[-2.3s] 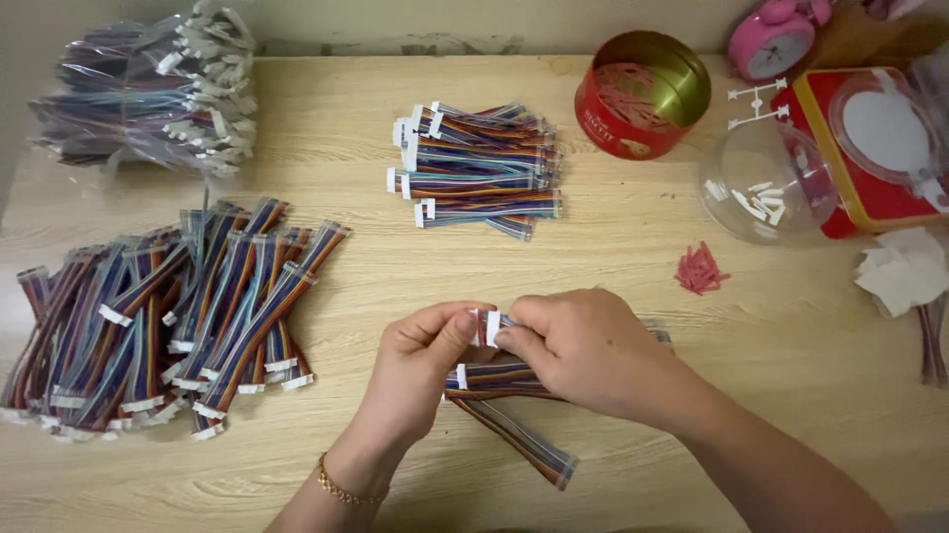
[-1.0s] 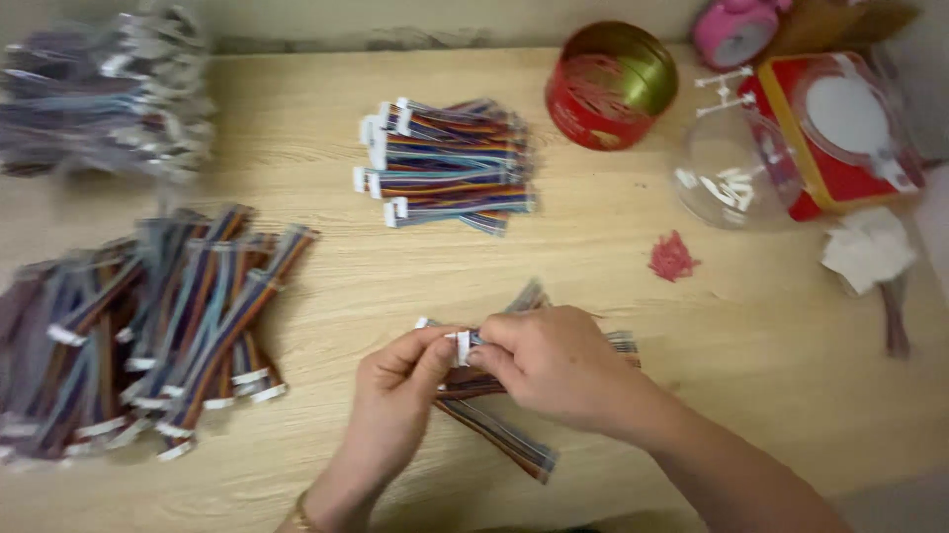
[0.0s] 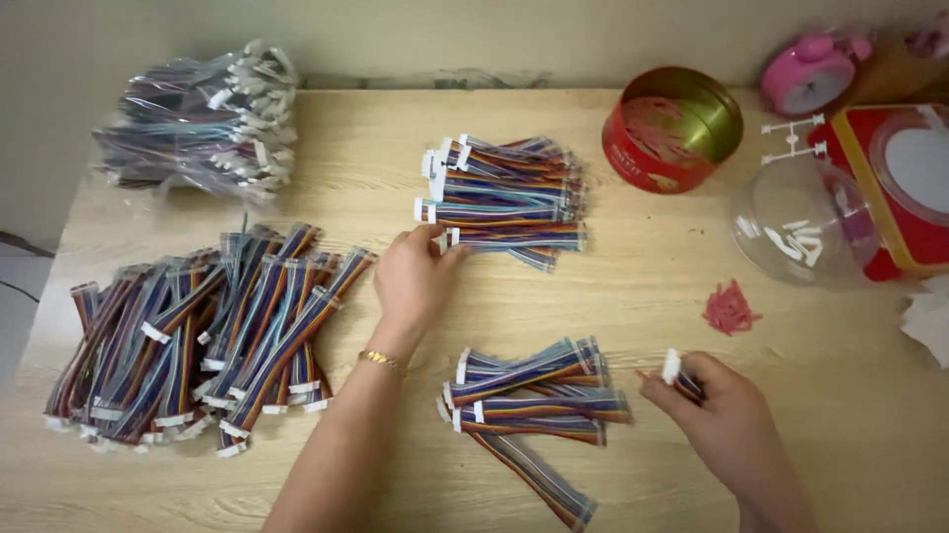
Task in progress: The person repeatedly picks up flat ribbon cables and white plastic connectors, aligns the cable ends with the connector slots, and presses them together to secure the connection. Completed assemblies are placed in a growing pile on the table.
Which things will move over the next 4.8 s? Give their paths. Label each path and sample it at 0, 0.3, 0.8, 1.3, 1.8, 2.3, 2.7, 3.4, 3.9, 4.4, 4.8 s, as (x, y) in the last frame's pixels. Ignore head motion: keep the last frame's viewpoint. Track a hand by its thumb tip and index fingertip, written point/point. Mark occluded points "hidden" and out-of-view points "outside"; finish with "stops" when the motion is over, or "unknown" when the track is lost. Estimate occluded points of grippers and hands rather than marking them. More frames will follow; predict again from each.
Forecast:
rainbow ribbon cable with white connector: (690, 388) (698, 403) (692, 402) (668, 388) (652, 396) (624, 405) (556, 397) (555, 396) (575, 416) (567, 421) (562, 420)
rainbow ribbon cable with white connector: (515, 237) (519, 236) (515, 251) (516, 272) (516, 299) (551, 335) (605, 361) (617, 365) (643, 380) (635, 390) (629, 389)
rainbow ribbon cable with white connector: (501, 215) (501, 215) (499, 223) (490, 244) (464, 242) (466, 260) stops
small red plastic clip: (644, 375) (656, 358) (634, 360) (622, 354) (609, 347) (565, 381) hidden hidden (538, 373) hidden hidden
left hand: (463, 249)/(439, 232) (466, 245)/(446, 234) (463, 238)/(442, 231) (456, 245)/(438, 227) (470, 264)/(470, 255) (496, 339)/(506, 331) (509, 372)/(512, 344) (505, 368)/(505, 346) (535, 384)/(535, 350) (526, 379)/(507, 339) (526, 379)/(506, 345)
right hand: (650, 389)/(656, 383) (663, 381)/(655, 356) (666, 363)/(647, 365) (629, 367)/(633, 320) (614, 375)/(618, 320) (569, 411)/(568, 358) (538, 412)/(525, 349) (539, 405)/(524, 349) (560, 435)/(545, 369) (553, 419)/(541, 369) (560, 420)/(537, 368)

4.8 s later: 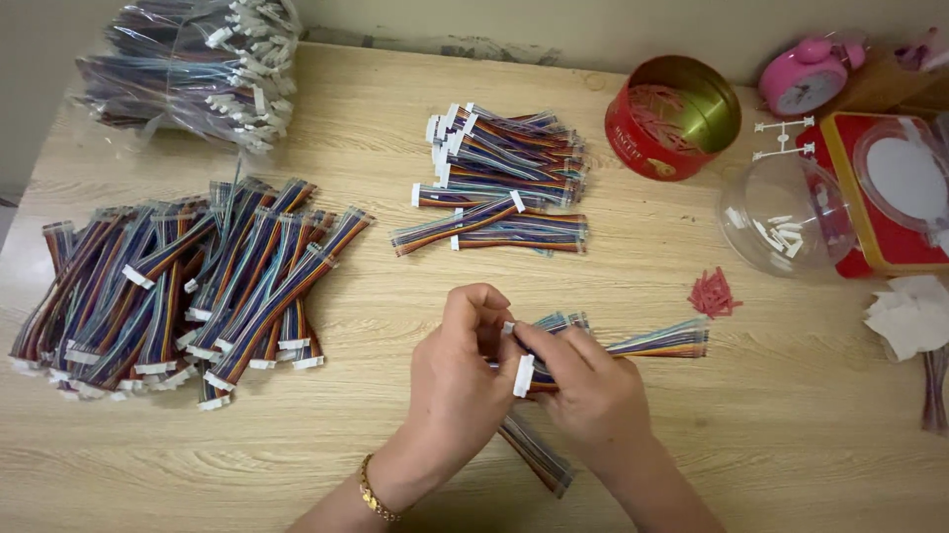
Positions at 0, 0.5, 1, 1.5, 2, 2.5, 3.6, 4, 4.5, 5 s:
rainbow ribbon cable with white connector: (546, 378) (549, 375) (543, 381) (549, 371) (564, 356) (571, 348) (546, 342) (538, 339) (540, 347) (543, 350)
rainbow ribbon cable with white connector: (615, 345) (613, 340) (612, 341) (614, 336) (588, 332) (589, 326) (570, 320) stops
left hand: (514, 336)/(496, 301) (508, 334)/(485, 297) (509, 336)/(492, 311) (514, 336)/(493, 305) (508, 332)/(526, 324) (509, 331)/(523, 336) (508, 338)/(523, 334) (501, 330)/(515, 327) (503, 340)/(518, 336) (507, 344)/(522, 340)
right hand: (542, 380)/(525, 325) (532, 387)/(522, 326) (530, 382)/(515, 331) (535, 378)/(518, 323) (525, 373)/(515, 323) (526, 364)/(522, 324) (535, 355)/(563, 361) (526, 350)/(551, 356) (527, 363)/(548, 364) (531, 360)/(554, 366)

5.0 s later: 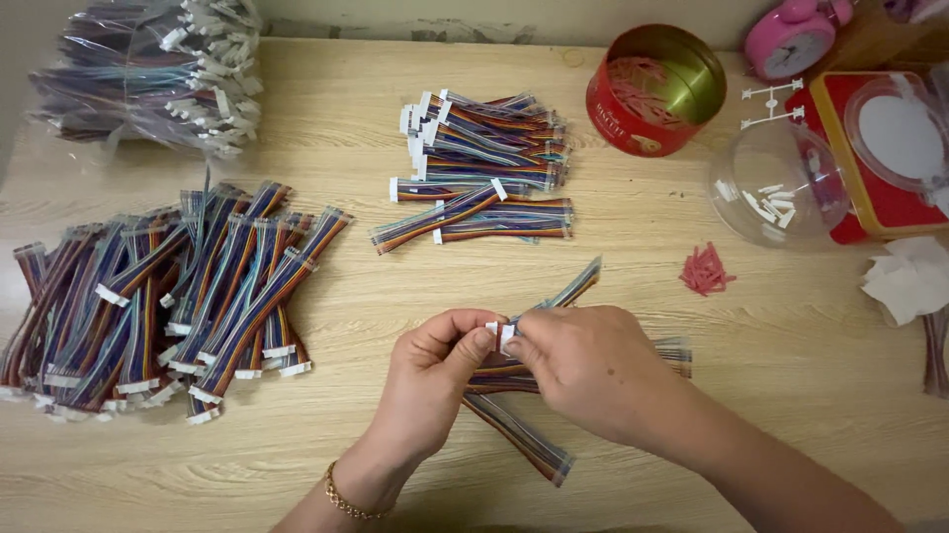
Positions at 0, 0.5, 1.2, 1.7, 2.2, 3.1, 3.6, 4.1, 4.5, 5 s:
rainbow ribbon cable with white connector: (523, 336) (524, 342) (528, 343) (523, 333) (513, 327) (686, 300) (732, 273) (729, 262) (711, 325) (513, 366)
rainbow ribbon cable with white connector: (552, 302) (544, 308) (550, 305) (535, 306) (539, 301) (508, 338) (508, 338) (508, 338) (508, 338) hidden
rainbow ribbon cable with white connector: (437, 215) (437, 215) (437, 215) (437, 215) (437, 215) (413, 212) (452, 235) (496, 260) (534, 282) (558, 301)
left hand: (488, 332)/(504, 326) (490, 335)/(504, 333) (494, 336)/(508, 335) (482, 322)/(498, 320) (483, 318)/(497, 314) (494, 200)/(473, 170) (450, 153)/(437, 145) unknown
right hand: (511, 347)/(536, 351) (514, 346)/(536, 352) (518, 344)/(540, 354) (512, 341)/(542, 346) (501, 334)/(527, 340) (660, 303)/(688, 305) (699, 271)/(719, 275) (704, 262)/(724, 261) (668, 300)/(665, 273) (529, 349)/(490, 324)

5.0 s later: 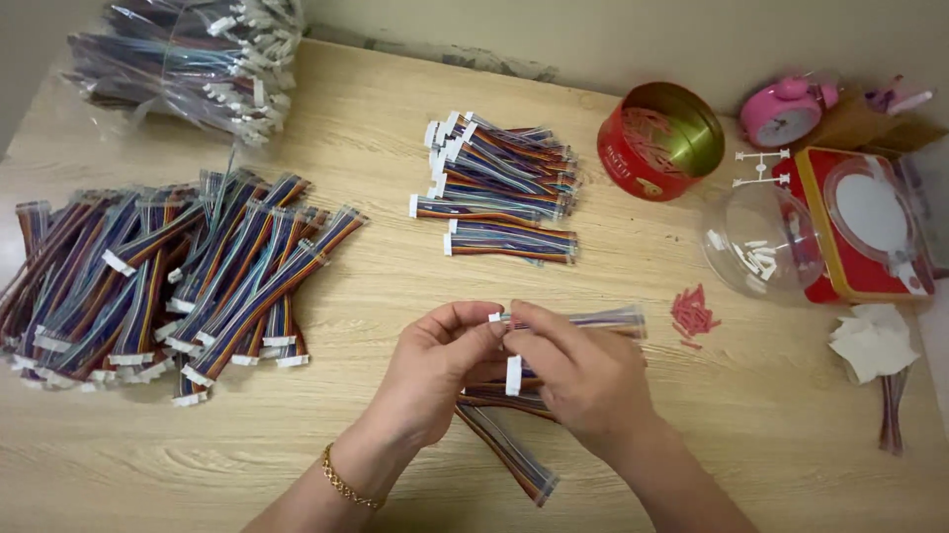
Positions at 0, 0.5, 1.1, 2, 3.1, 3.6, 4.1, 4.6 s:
rainbow ribbon cable with white connector: (531, 378) (541, 363) (535, 361) (544, 386) (536, 381) (536, 381) (541, 376) (559, 370)
rainbow ribbon cable with white connector: (574, 323) (579, 328) (582, 331) (611, 342) (599, 337) stops
left hand: (493, 323)/(499, 313) (494, 334)/(495, 307) (499, 332)/(503, 314) (510, 340)/(499, 304) stops
right hand: (545, 365)/(515, 335) (528, 374)/(513, 316) (522, 383)/(514, 315) (527, 389)/(522, 328) (520, 381)/(510, 329) (522, 390)/(513, 337) (523, 387)/(512, 332) (533, 386)/(516, 328)

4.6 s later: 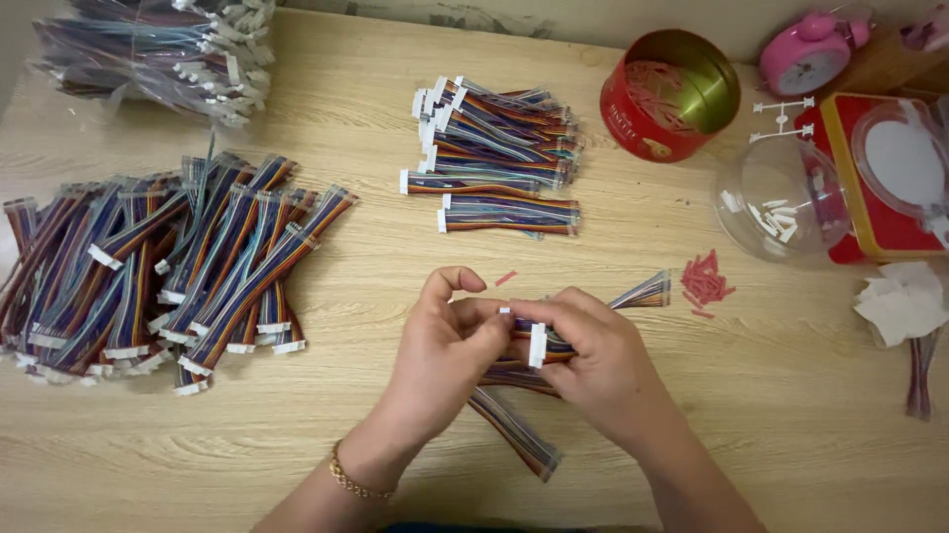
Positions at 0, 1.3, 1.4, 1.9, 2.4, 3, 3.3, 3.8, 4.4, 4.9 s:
rainbow ribbon cable with white connector: (559, 348) (568, 341) (567, 335) (561, 329) (541, 317) (539, 334) (545, 306) (555, 325) (553, 327) (603, 325)
rainbow ribbon cable with white connector: (599, 308) (599, 305) (596, 307) (562, 306) (555, 298) (546, 305) (530, 318) (551, 318) stops
small red plastic clip: hidden (518, 322) (517, 319) (501, 314) (503, 319) (516, 338) (502, 317) (502, 320) (501, 323) (498, 309)
left hand: (500, 319)/(483, 289) (507, 309)/(500, 282) (506, 310)/(501, 284) (487, 304)/(487, 286) (493, 317)/(500, 298) (505, 333)/(516, 321) (488, 310)/(503, 294) (486, 310)/(493, 283) (486, 313)/(486, 282) (479, 302)/(478, 280)
right hand: (532, 364)/(512, 305) (526, 356)/(519, 309) (525, 352)/(519, 303) (519, 361)/(520, 286) (532, 327)/(553, 330) (531, 341)/(548, 344) (528, 326)/(544, 322) (519, 357)/(514, 290) (508, 353)/(509, 304) (589, 332)/(574, 275)

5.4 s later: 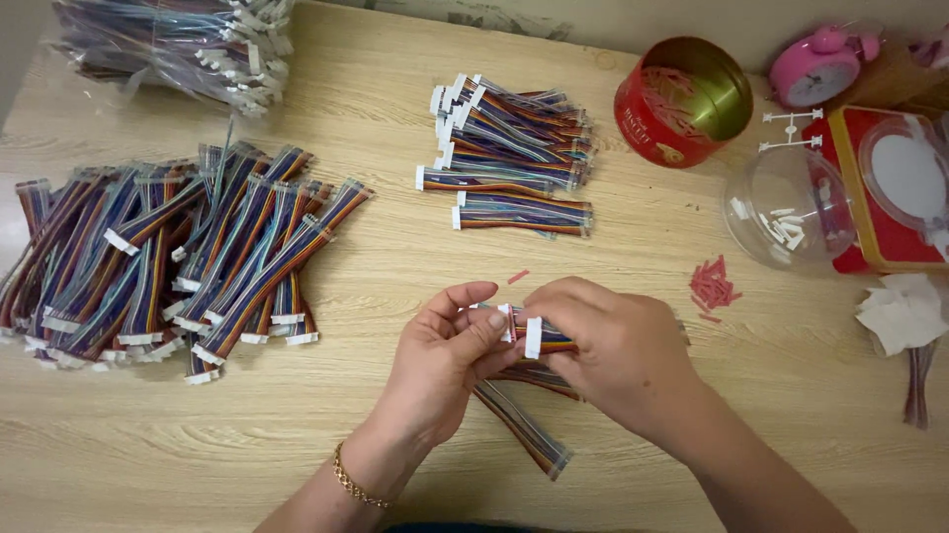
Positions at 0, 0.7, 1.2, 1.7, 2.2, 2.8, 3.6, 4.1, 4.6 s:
rainbow ribbon cable with white connector: (558, 341) (535, 377) (538, 386) (606, 330) (567, 316) (563, 341) (560, 334) (552, 343) (548, 356)
rainbow ribbon cable with white connector: (553, 324) (595, 318) (601, 322) (535, 317) (530, 334) (531, 319) (528, 323) (546, 317) (579, 312)
small red plastic clip: (512, 323) (510, 323) (514, 330) (554, 316) hidden hidden hidden (510, 322) hidden
left hand: (494, 315)/(493, 292) (493, 315)/(490, 295) (497, 321)/(495, 301) (496, 323)/(502, 306) (519, 327)/(528, 322) (495, 308)/(506, 315) (496, 316)/(508, 313) (490, 311)/(490, 286) (499, 329)/(496, 297)
right hand: (542, 359)/(526, 314) (541, 366)/(520, 335) (537, 367)/(528, 339) (560, 324)/(563, 323) (532, 316)/(535, 317) (520, 339)/(510, 299) (513, 345)/(511, 304) (510, 356)/(512, 304) (525, 375)/(513, 313)

